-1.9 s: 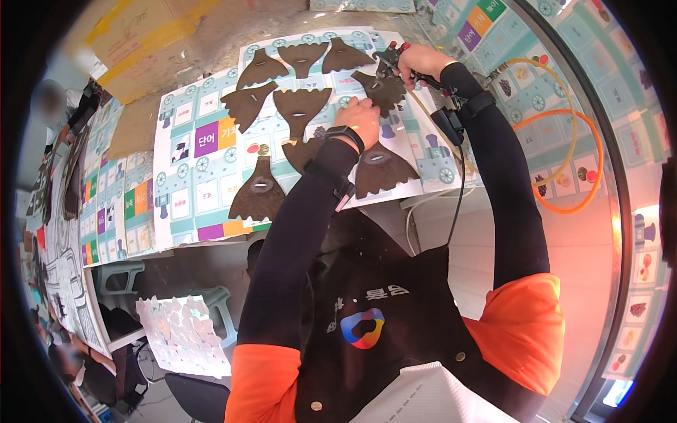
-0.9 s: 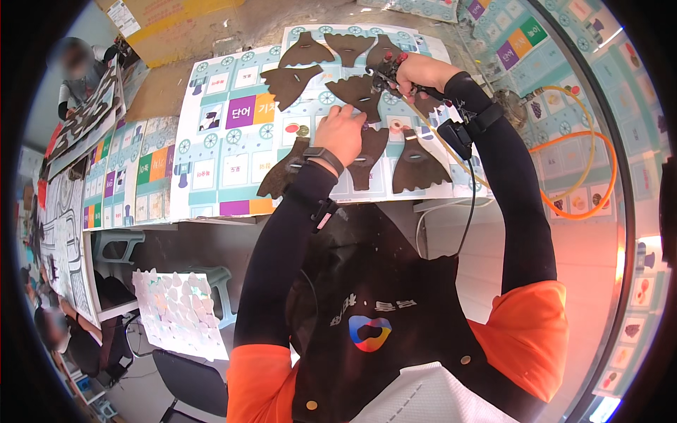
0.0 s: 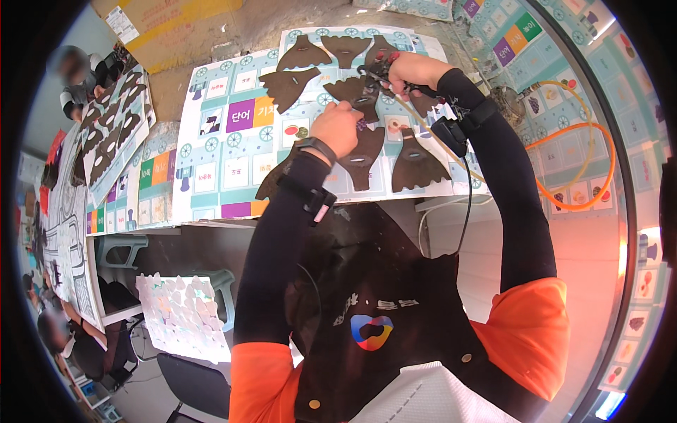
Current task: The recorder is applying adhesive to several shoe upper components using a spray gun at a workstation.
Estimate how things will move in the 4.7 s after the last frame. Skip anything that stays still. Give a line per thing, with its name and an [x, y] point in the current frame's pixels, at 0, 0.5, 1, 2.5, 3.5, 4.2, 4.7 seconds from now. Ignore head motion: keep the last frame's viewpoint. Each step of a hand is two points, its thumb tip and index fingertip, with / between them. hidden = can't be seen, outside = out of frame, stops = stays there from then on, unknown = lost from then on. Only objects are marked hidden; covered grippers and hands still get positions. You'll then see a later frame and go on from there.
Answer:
adhesive spray gun: [380, 70] [376, 57] [330, 58] [325, 18] [313, 20] [310, 27] [322, 17]
brown scalloped shoe upper piece: [288, 85] [292, 93] [305, 100] [311, 95] stops
left hand: [347, 129]/[359, 116] [273, 89]/[260, 91] [293, 120]/[279, 111] [287, 74]/[287, 64] [287, 76]/[294, 69] [286, 82]/[295, 69] [301, 73]/[311, 63]
right hand: [401, 87]/[394, 86] [401, 78]/[382, 75] [351, 73]/[342, 73] [344, 31]/[336, 32] [325, 28]/[321, 29] [322, 35]/[321, 35] [336, 26]/[330, 27]

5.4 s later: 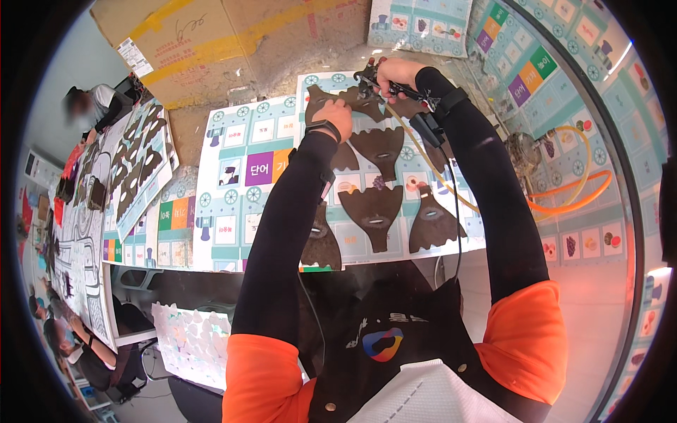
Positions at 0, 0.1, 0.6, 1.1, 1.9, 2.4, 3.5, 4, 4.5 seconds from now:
adhesive spray gun: [371, 79] [370, 81] [383, 70] [431, 76] [431, 76] [492, 183] [494, 211] stops
printed board with brown shoe pieces: [378, 157] [378, 157] [378, 157] [378, 157] [378, 157] [378, 157] [382, 153] [367, 177] [214, 209]
brown scalloped shoe upper piece: [345, 158] [345, 158] [345, 158] [345, 158] [345, 158] [345, 158] [345, 158] [299, 158] [160, 207]
brown scalloped shoe upper piece: [318, 103] [318, 103] [318, 103] [318, 103] [318, 103] [318, 103] [318, 103] [305, 96] [162, 136]
left hand: [343, 125]/[346, 111] [343, 126]/[346, 112] [346, 123]/[346, 116] [389, 127]/[391, 119] [395, 126]/[392, 121] [314, 159]/[326, 139] [343, 304]/[351, 290] [357, 286]/[364, 257] [254, 306]/[241, 286]
right hand: [386, 92]/[382, 90] [388, 94]/[384, 92] [398, 84]/[392, 83] [436, 82]/[436, 90] [438, 87]/[439, 90] [500, 203]/[500, 186] [463, 206]/[454, 195] [454, 233]/[450, 218] [344, 242]/[331, 220]

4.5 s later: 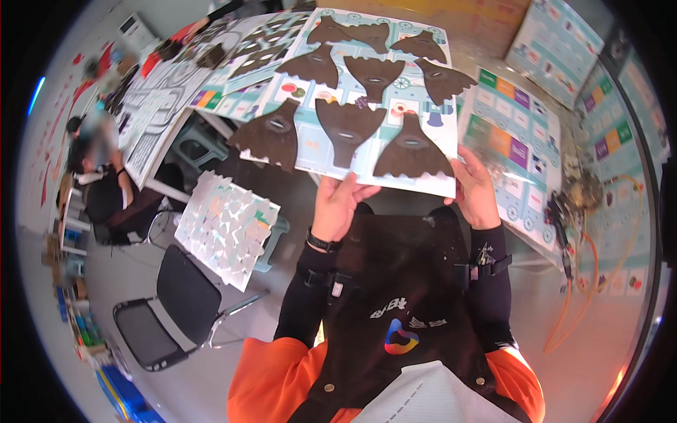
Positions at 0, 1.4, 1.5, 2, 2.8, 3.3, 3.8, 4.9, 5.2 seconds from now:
adhesive spray gun: [557, 211] [557, 211] [557, 211] [557, 211] [557, 211] [555, 211] [557, 206] [574, 220] [562, 232]
printed board with brown shoe pieces: [368, 87] [288, 52] stops
printed board with white shoe pieces: [226, 227] [226, 227] [226, 227] [226, 225] [206, 231] [389, 122] [477, 137] [504, 156] [504, 156]
left hand: [352, 176]/[351, 154] [225, 98]/[233, 88] [257, 136]/[264, 129] [253, 264]/[257, 260] [233, 288]/[232, 282] [333, 196]/[332, 179] [439, 179]/[440, 168] [452, 215]/[458, 218] [362, 229]/[367, 225]
right hand: [455, 161]/[449, 145] [430, 159]/[428, 144] [433, 156]/[432, 141] [429, 149]/[424, 138] [535, 213]/[534, 201] [552, 240]/[565, 218] [554, 225]/[563, 206] [578, 241]/[572, 232] [565, 255]/[562, 250]

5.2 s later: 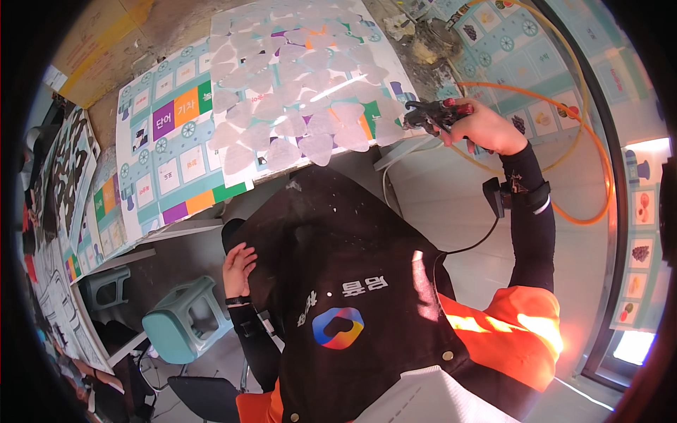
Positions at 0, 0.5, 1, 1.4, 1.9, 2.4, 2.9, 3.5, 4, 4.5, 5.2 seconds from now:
adhesive spray gun: [432, 114] [422, 123] [432, 114] [435, 124] [426, 101] [436, 99] [413, 75] [397, 68] [410, 50] [407, 49] [388, 30]
right hand: [453, 136]/[445, 131] [450, 143]/[444, 136] [455, 138]/[441, 121] [461, 146]/[456, 137] [451, 123]/[455, 127] [460, 126]/[466, 120] [434, 98]/[441, 102] [424, 88]/[423, 87] [427, 68]/[433, 75] [430, 68]/[432, 72] [407, 43]/[412, 50]

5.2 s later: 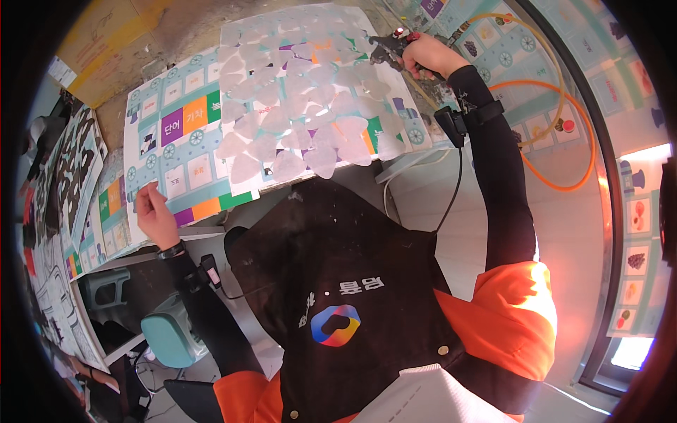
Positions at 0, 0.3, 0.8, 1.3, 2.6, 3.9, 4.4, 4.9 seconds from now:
adhesive spray gun: [391, 48] [396, 41] [382, 25] [370, 23] [390, 20] [380, 20] [385, 21] [374, 30]
left hand: [152, 187]/[157, 185] [159, 182]/[164, 182] [164, 183]/[166, 184] [164, 184]/[167, 186] [337, 68]/[341, 67] [346, 62]/[343, 60] [339, 68]/[347, 64] [184, 111]/[190, 96]
right hand: [410, 60]/[414, 66] [415, 58]/[416, 61] [399, 39]/[404, 45] [390, 36]/[391, 38] [406, 36]/[399, 34] [396, 35]/[388, 36] [399, 34]/[397, 41] [392, 44]/[389, 45]

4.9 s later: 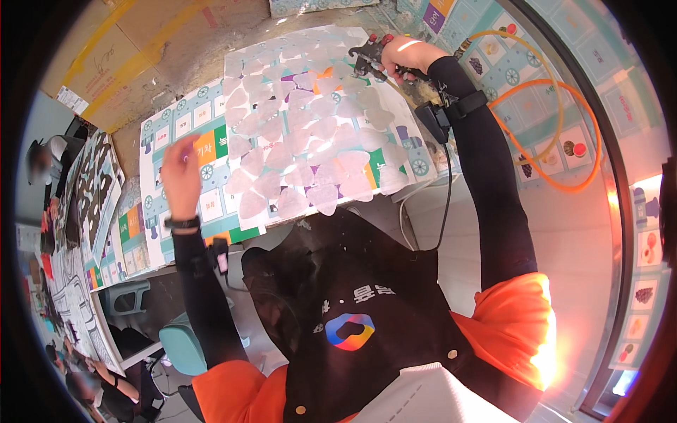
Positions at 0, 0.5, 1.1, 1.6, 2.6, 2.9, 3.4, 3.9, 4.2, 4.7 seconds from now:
adhesive spray gun: [371, 56] [373, 54] [384, 42] [379, 40] [358, 41] [358, 42] [357, 43] [374, 26] stops
left hand: [191, 151]/[195, 137] [180, 218]/[179, 209] [182, 215]/[181, 207] stops
right hand: [390, 70]/[388, 71] [391, 66]/[397, 68] [402, 59]/[403, 60] [399, 57]/[404, 58] [374, 52]/[377, 54] [375, 53]/[379, 56] [374, 52]/[377, 55] [385, 37]/[386, 40] [385, 41]/[391, 45] [387, 39]/[393, 43]

